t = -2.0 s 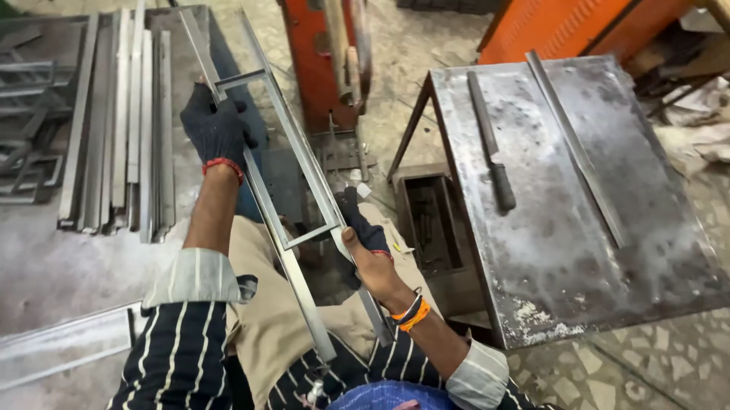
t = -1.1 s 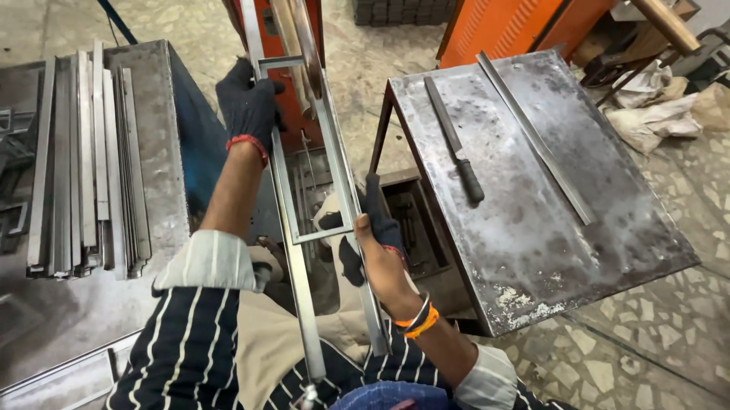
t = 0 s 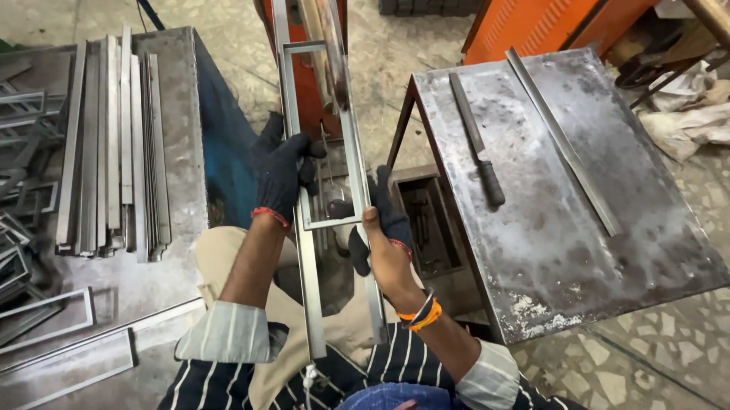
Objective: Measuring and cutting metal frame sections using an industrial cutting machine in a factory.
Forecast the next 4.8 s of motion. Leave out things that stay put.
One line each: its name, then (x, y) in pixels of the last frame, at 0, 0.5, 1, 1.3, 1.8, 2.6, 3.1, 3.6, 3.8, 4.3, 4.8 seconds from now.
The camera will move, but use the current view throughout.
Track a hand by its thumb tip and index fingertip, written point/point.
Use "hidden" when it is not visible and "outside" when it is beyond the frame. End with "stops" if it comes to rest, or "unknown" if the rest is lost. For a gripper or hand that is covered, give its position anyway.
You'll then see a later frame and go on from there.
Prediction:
ladder-shaped metal frame with two rails: (319, 134) (319, 113) (306, 107) (306, 69) (312, 52) (319, 127) (325, 179) (320, 192) (322, 194) (319, 179) (261, 161)
flat metal gauge plate with thin rod: (363, 182) hidden hidden hidden hidden hidden hidden hidden hidden hidden (288, 168)
left hand: (303, 137)/(283, 100) (300, 130)/(306, 120) (303, 150)/(308, 140) (299, 108)/(304, 102) (306, 90)/(309, 84) (307, 166)/(308, 155) (308, 216)/(306, 194) (304, 226)/(295, 195) (303, 224)/(305, 211) (292, 209)/(295, 202) (254, 193)/(250, 186)
right hand: (371, 210)/(354, 221) (372, 193)/(358, 221) (358, 181)/(367, 147) (356, 138)/(358, 114) (357, 115)/(352, 111) (374, 195)/(363, 182) (366, 258)/(355, 241) (359, 269)/(353, 236) (358, 265)/(355, 237) (347, 248)/(337, 230) (283, 195)/(294, 196)

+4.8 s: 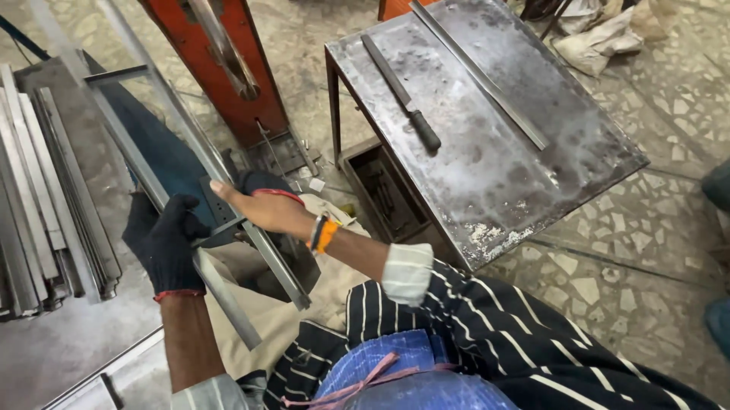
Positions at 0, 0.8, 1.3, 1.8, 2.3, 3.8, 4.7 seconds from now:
ladder-shaped metal frame with two rails: (165, 154) (41, 238) outside outside outside stops
flat metal gauge plate with thin rod: (217, 165) (185, 234) (189, 267) (190, 266) (223, 247) (235, 237) (235, 212)
long metal angle strip: hidden hidden hidden hidden hidden (134, 224) (142, 178)
left hand: (184, 197)/(178, 191) (90, 257)/(64, 261) outside outside (141, 269)/(119, 260) (159, 235)/(174, 233) (175, 201)/(190, 207)
right hand: (217, 192)/(233, 193) (232, 253)/(223, 251) (199, 283)/(196, 291) (199, 282)/(198, 290) (229, 261)/(225, 265) (238, 253)/(233, 256) (235, 223)/(237, 226)

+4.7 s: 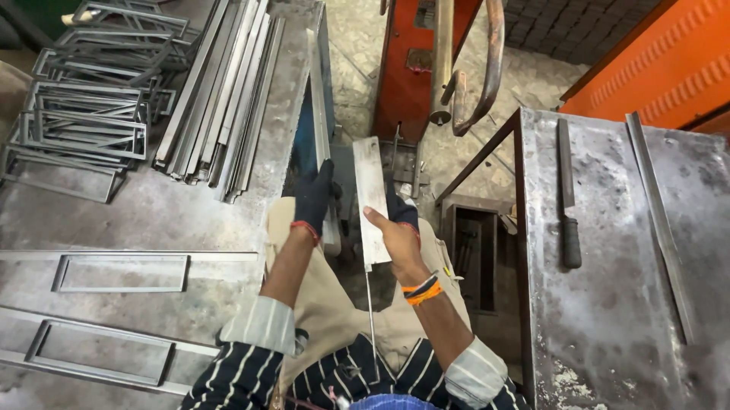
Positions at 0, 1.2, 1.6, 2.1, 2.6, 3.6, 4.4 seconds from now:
flat metal gauge plate with thin rod: (372, 202) (350, 185) (323, 206) (286, 200) (295, 210) (326, 186) (372, 174)
long metal angle strip: (321, 131) (346, 202) (319, 207) (285, 207) (292, 221) (319, 195) (364, 187)
rectangular metal frame with long rail: (121, 273) (121, 273) (121, 273) (121, 273) (118, 281) (204, 142) (340, 170)
left hand: (332, 163)/(337, 173) (340, 176)/(348, 178) (295, 168)/(314, 182) (258, 170)/(286, 183) (172, 256)/(170, 250) (173, 108)/(159, 88) (315, 140)/(302, 119)
right hand: (368, 211)/(364, 212) (348, 201)/(351, 191) (342, 230)/(331, 243) (313, 215)/(302, 250) (322, 223)/(305, 228) (350, 215)/(336, 205) (390, 217)/(380, 205)

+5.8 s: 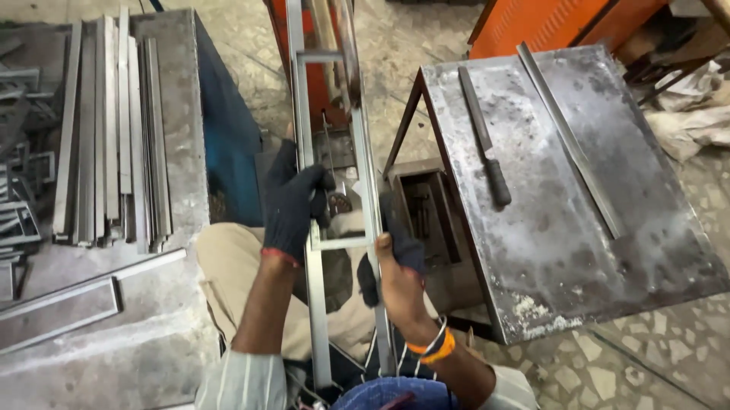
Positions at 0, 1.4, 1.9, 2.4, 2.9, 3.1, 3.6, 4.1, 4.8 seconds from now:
flat metal gauge plate with thin rod: (374, 182) (367, 99) (365, 94) (366, 151) (371, 168) (372, 181) (367, 205) (344, 186) (198, 246)
long metal angle strip: (367, 177) (356, 72) (354, 61) (358, 142) (365, 173) (363, 179) (354, 198) (317, 184) (159, 271)
rectangular metal frame with long rail: (331, 150) (327, 50) (325, 41) (329, 122) (335, 150) (333, 158) (328, 181) (297, 166) (143, 268)
left hand: (318, 167)/(298, 120) (323, 89)/(310, 58) (325, 95)/(314, 68) (327, 165)/(298, 121) (320, 192)/(294, 146) (323, 200)/(299, 156) (317, 228)/(295, 184) (296, 215)/(279, 177) (185, 285)/(159, 273)
right hand: (383, 235)/(369, 246) (371, 108)/(362, 115) (368, 107)/(361, 112) (375, 194)/(373, 173) (378, 221)/(367, 214) (374, 233)/(362, 225) (367, 264)/(367, 235) (337, 217)/(332, 215) (230, 275)/(243, 268)

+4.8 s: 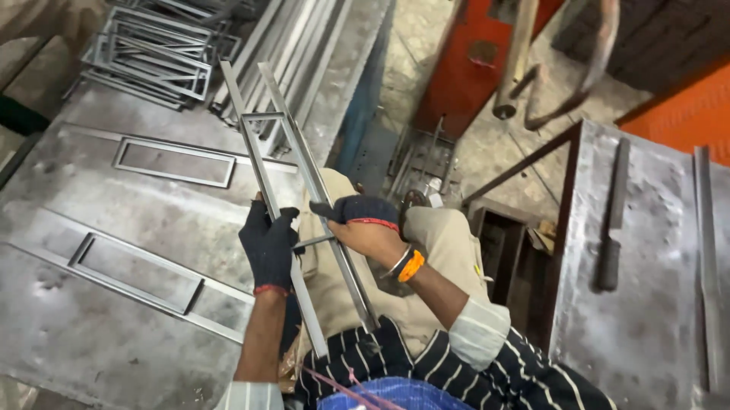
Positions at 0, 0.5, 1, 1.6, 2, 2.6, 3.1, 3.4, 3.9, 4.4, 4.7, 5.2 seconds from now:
flat metal gauge plate with thin rod: (317, 182) (357, 201) (363, 211) (353, 223) (368, 211) (320, 214) (345, 220) (376, 199) (385, 199) (384, 205) (394, 204) (415, 196)
long metal angle strip: (316, 194) (352, 195) (369, 214) (353, 213) (285, 221) (128, 239) stops
rectangular metal frame with long rail: (289, 180) (327, 190) (336, 195) (322, 198) (260, 219) (114, 258) (121, 257) stops
long metal angle strip: hidden hidden hidden hidden hidden hidden hidden hidden hidden (339, 89) (340, 109) (371, 131)
left hand: (291, 209)/(274, 186) (319, 236)/(299, 203) (346, 76)/(312, 39) (331, 115)/(288, 70) (260, 147)/(199, 116) (94, 198)/(26, 191) (249, 192)/(234, 180) (291, 175)/(285, 164) (324, 158)/(306, 148) (327, 170)/(309, 145) (334, 193)/(326, 175) (372, 156)/(376, 167)
right hand: (329, 222)/(340, 222) (336, 143)/(354, 155) (348, 161)/(360, 164) (337, 156)/(348, 159) (359, 167)/(347, 161) (320, 226)/(314, 206) (350, 252)/(347, 218) (372, 227)/(375, 195) (379, 222)/(387, 195) (380, 228)/(385, 204) (388, 229)/(394, 199) (407, 215)/(415, 190)

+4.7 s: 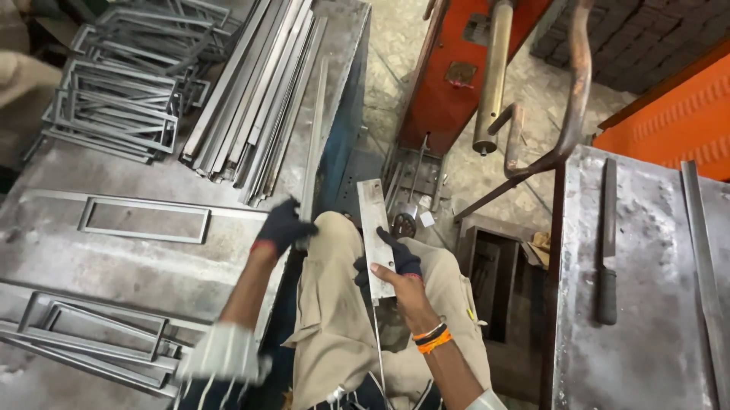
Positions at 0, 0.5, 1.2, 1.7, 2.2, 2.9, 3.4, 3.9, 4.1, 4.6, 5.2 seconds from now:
flat metal gauge plate with thin rod: (376, 239) (396, 231) (394, 231) (384, 201) (441, 173) (384, 203) (340, 218) (360, 219) (369, 214) (392, 213) (442, 203)
long metal angle strip: (315, 142) (347, 165) (336, 163) (367, 135) (425, 181) (372, 207) (336, 227) (357, 236) (366, 228) (387, 219) (432, 217)
rectangular metal frame with long rail: hidden hidden hidden hidden (152, 253) (152, 253) (152, 253) (149, 241) (207, 192) (366, 170) (523, 284)
left hand: (316, 228)/(307, 209) (350, 189)/(355, 201) (353, 200)/(356, 207) (365, 215)/(370, 230) (404, 254)/(404, 253) (361, 161)/(380, 180) (274, 195)/(265, 195) (193, 225)/(195, 225) (211, 170)/(213, 170) (314, 89)/(288, 44) (382, 127)/(385, 115)
right hand: (372, 267)/(376, 233) (389, 253)/(396, 225) (388, 256)/(393, 228) (384, 230)/(387, 223) (429, 197)/(440, 183) (406, 253)/(392, 252) (376, 247)/(352, 274) (392, 256)/(368, 278) (398, 253)/(369, 273) (412, 270)/(396, 253) (453, 267)/(435, 250)

